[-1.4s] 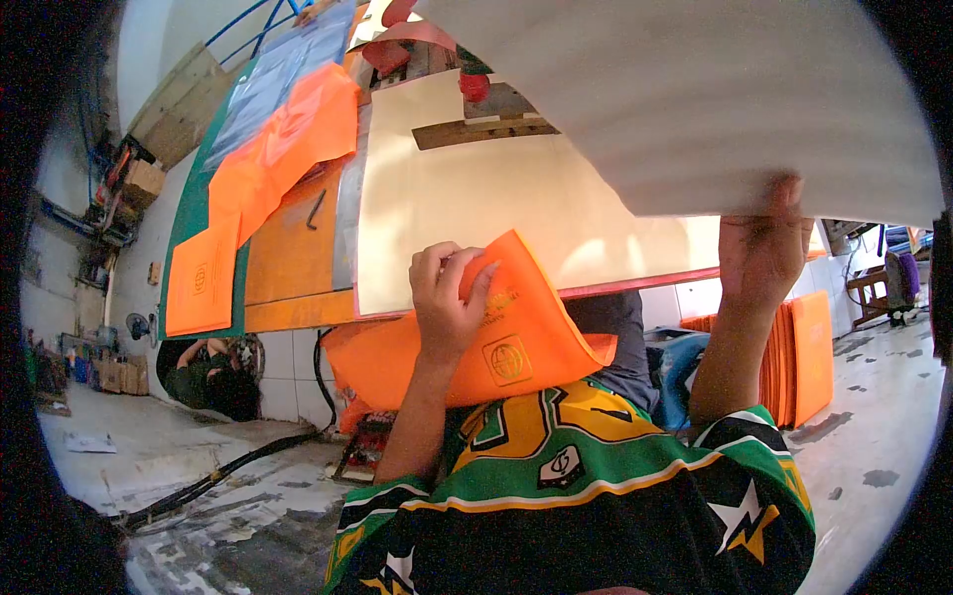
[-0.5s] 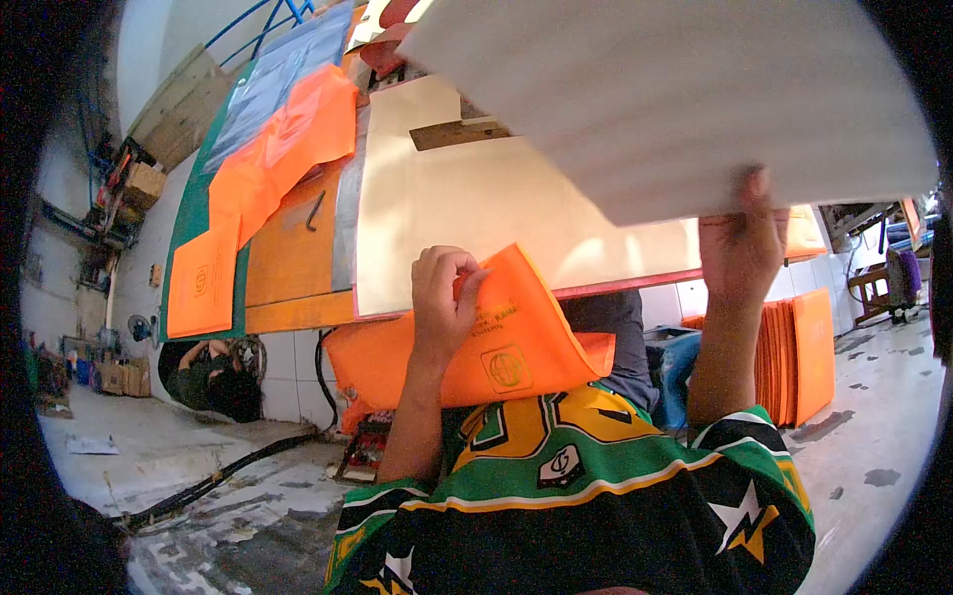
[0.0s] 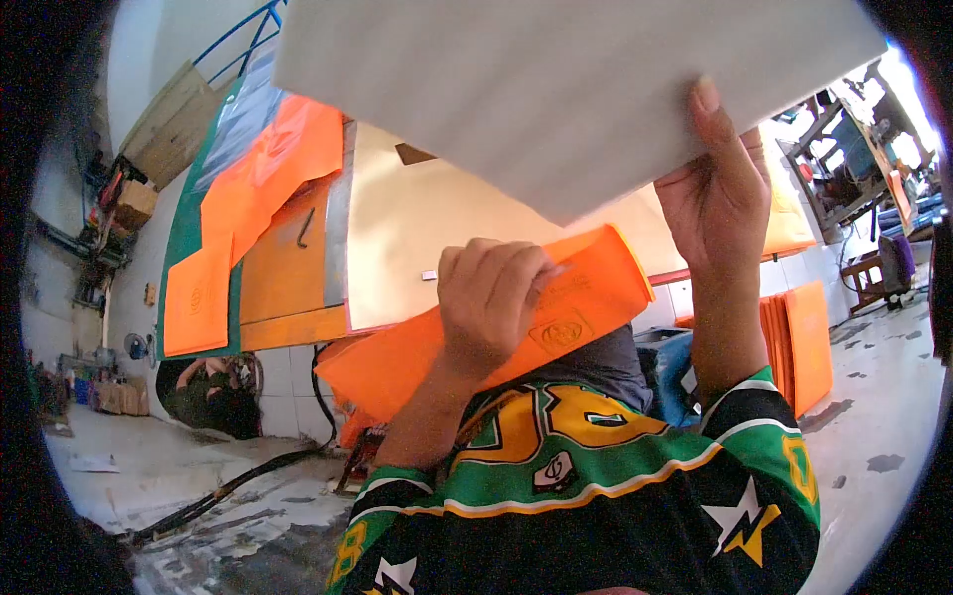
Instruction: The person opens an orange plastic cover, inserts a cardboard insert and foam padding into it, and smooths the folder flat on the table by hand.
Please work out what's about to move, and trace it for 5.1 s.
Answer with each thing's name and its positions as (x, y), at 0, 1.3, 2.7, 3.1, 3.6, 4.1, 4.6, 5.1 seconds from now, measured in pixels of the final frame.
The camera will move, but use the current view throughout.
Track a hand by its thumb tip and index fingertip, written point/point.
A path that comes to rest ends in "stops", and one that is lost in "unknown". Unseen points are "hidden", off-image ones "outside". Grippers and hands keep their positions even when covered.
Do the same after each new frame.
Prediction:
orange plastic folder cover with gold print: (529, 327) (511, 353) (502, 352) (499, 352) (492, 346) (491, 345) (474, 345) (364, 352)
white foam sheet with cardboard backing: (566, 82) (562, 167) (552, 176) (547, 171) (562, 168) (574, 173) (626, 174) (584, 186)
left hand: (552, 269)/(538, 260) (496, 351)/(490, 342) (470, 325)/(459, 325) (466, 327)/(456, 327) (472, 328)/(461, 325) (477, 323)/(466, 321) (467, 331)/(447, 297) (336, 308)/(323, 287)
right hand: (711, 102)/(695, 55) (664, 231)/(650, 195) (649, 232)/(637, 205) (660, 225)/(646, 188) (677, 190)/(665, 142) (688, 199)/(681, 153) (718, 220)/(705, 168) (703, 224)/(677, 185)

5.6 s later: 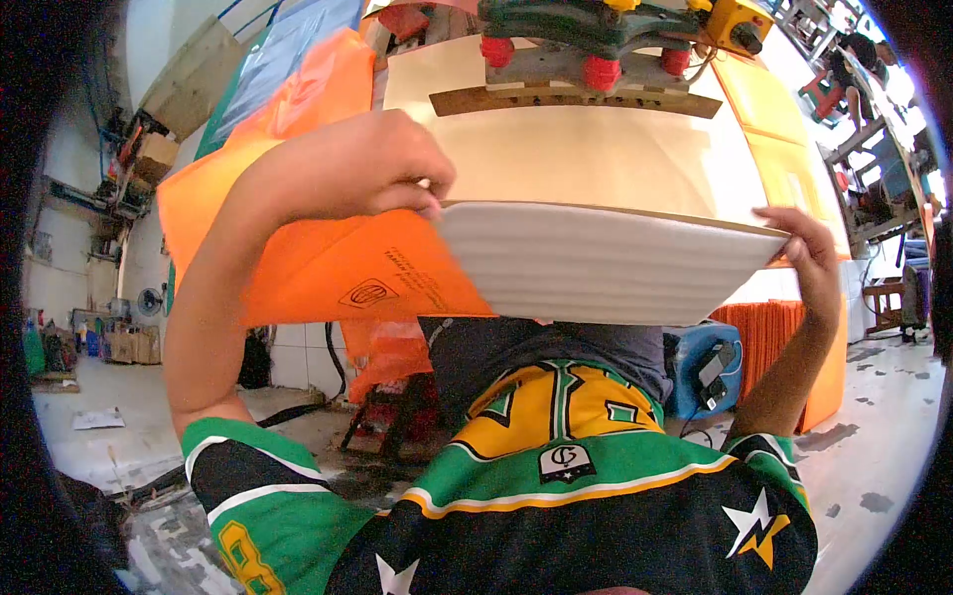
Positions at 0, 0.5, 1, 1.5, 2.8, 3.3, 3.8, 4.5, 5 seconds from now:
orange plastic folder cover with gold print: (328, 260) (384, 252) (401, 254) (415, 262) (426, 254) (424, 258) (428, 257) (395, 214) (394, 207)
white foam sheet with cardboard backing: (603, 260) (606, 280) (594, 287) (596, 299) (605, 312) (604, 315) (604, 315) (603, 308) (596, 298)
left hand: (429, 209)/(425, 193) (486, 218)/(484, 210) (500, 210)/(502, 201) (518, 189)/(511, 167) (506, 182)/(500, 164) (511, 187)/(505, 169) (520, 190)/(512, 173) (525, 193)/(519, 177) (533, 191)/(522, 173)
right hand: (789, 241)/(763, 217) (512, 227)/(523, 208) (515, 230)/(521, 223) (514, 235)/(526, 239) (521, 245)/(536, 246) (522, 245)/(533, 246) (518, 244)/(529, 246) (530, 248)/(539, 248) (546, 242)/(559, 244)

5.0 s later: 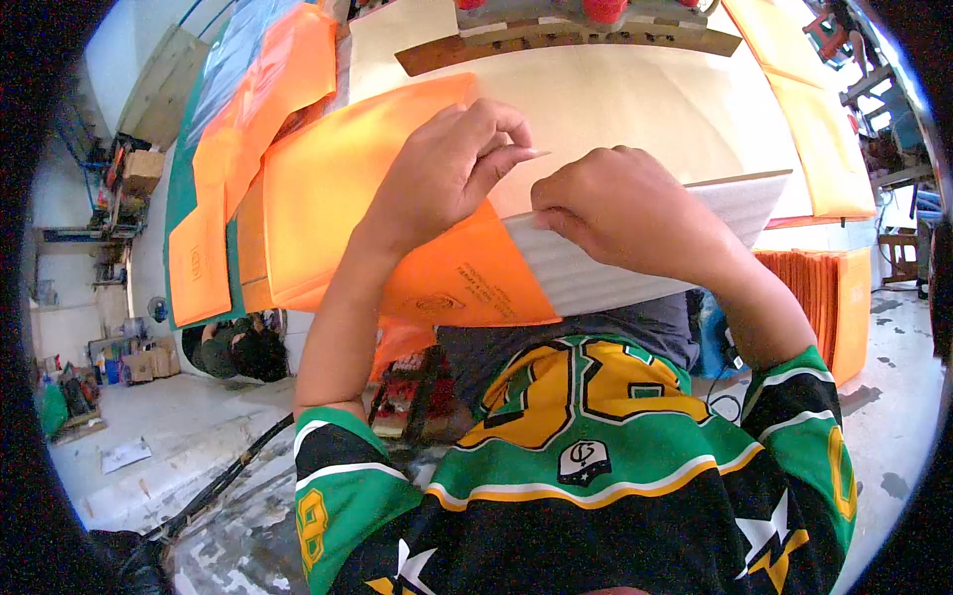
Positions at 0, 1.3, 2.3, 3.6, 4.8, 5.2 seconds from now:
orange plastic folder cover with gold print: (357, 201) (201, 164) (294, 176) (325, 195) (369, 249) (350, 242)
white foam sheet with cardboard backing: (618, 280) (352, 311) (434, 335) (451, 360) (489, 415) (479, 421)
left hand: (530, 155)/(513, 134) (210, 407)/(254, 335) (241, 299)/(266, 267) (249, 293)/(281, 268) (339, 405)/(360, 409) (230, 269)/(261, 237)
right hand: (552, 215)/(568, 215) (403, 150)/(404, 162) (426, 106)/(409, 142) (473, 163)/(485, 214) (557, 288)/(588, 350) (547, 284)/(560, 345)

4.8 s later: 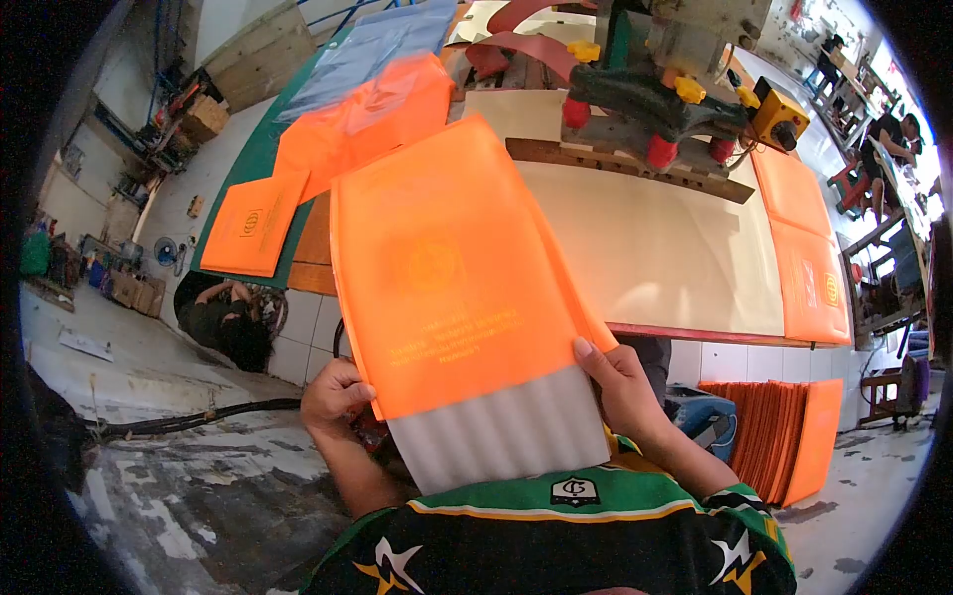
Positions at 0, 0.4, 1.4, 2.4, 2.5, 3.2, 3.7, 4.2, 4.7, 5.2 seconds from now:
orange plastic folder cover with gold print: (451, 271) (450, 257) (461, 319) (470, 271) (476, 264) (490, 258) (496, 260) (513, 267) (510, 266) (581, 240)
left hand: (366, 387)/(375, 401) (331, 234)/(361, 225) (369, 359)/(380, 345) (350, 311)/(375, 290) (353, 314)/(375, 286) (398, 322)/(415, 296) (407, 318)/(430, 298) (416, 319)/(436, 294) (423, 323)/(441, 292) (581, 374)/(614, 375)
right hand: (581, 340)/(590, 395) (580, 330)/(574, 381) (613, 432)/(598, 441) (613, 350)/(577, 317) (601, 339)/(566, 313) (587, 353)/(566, 345) (594, 367)/(575, 357) (608, 386)/(589, 386) (618, 361)/(592, 362) (719, 266)/(710, 251)

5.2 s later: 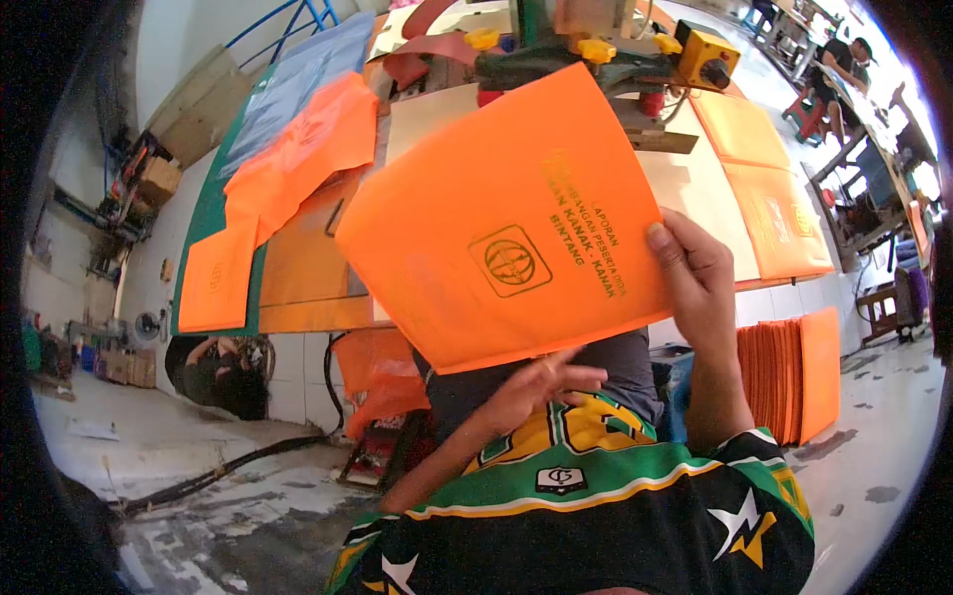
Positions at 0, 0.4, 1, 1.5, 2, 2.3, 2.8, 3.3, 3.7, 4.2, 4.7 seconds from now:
orange plastic folder cover with gold print: (506, 231) (564, 231) (654, 239) (683, 244) (756, 387) (627, 323) (555, 361) (549, 354) (569, 337) (599, 338) (577, 336)
left hand: (547, 361)/(583, 354) (517, 511)/(559, 480) (552, 170)/(499, 143) (414, 59)/(351, 112) (191, 492)/(149, 407) (399, 288)/(345, 298) (464, 358)/(428, 351) (505, 328)/(498, 314) (518, 314)/(513, 300) (574, 323)/(577, 276) (540, 317)/(522, 298)
right hand: (658, 226)/(647, 212) (741, 204)/(727, 183) (767, 177)/(754, 157) (785, 133)/(796, 137) (828, 243)/(828, 204) (760, 230)/(778, 208) (680, 307)/(683, 295) (629, 303)/(640, 287) (679, 287)/(680, 276) (684, 298)/(669, 293) (699, 295)/(687, 280)

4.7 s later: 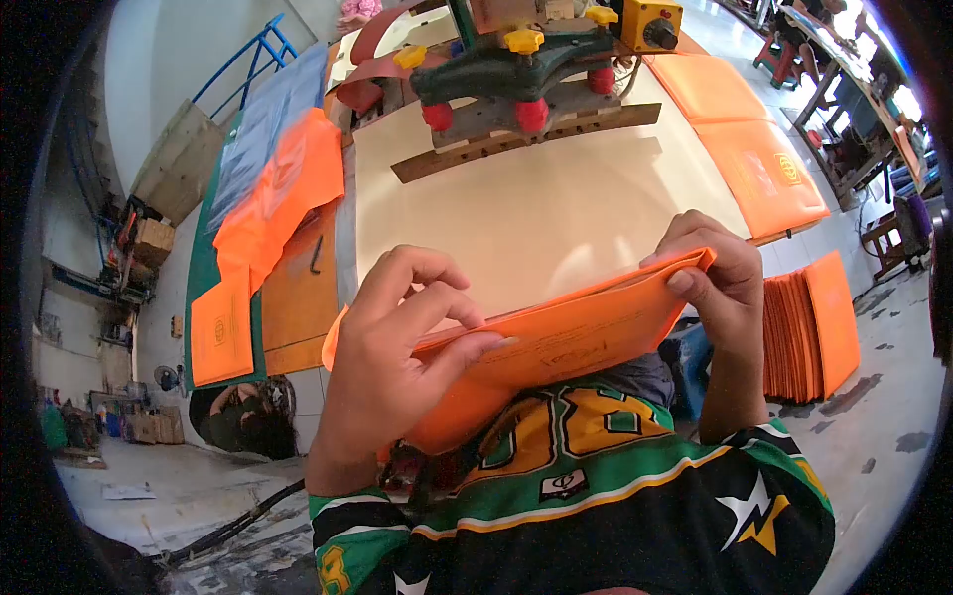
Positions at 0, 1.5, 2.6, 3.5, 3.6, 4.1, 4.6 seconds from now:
orange plastic folder cover with gold print: (536, 345) (530, 330) (514, 287) (519, 286) (521, 281) (533, 264) (530, 269)
left hand: (496, 332)/(472, 316) (451, 294)/(429, 295) (449, 191)/(435, 202) (446, 189)/(435, 203) (445, 186)/(434, 200) (416, 188)/(409, 204) (388, 209)/(380, 224)
right hand: (665, 279)/(652, 264) (656, 235)/(663, 232) (576, 139)/(581, 147) (610, 190)/(608, 207) (616, 186)/(614, 202) (644, 184)/(638, 216) (634, 196)/(642, 230)

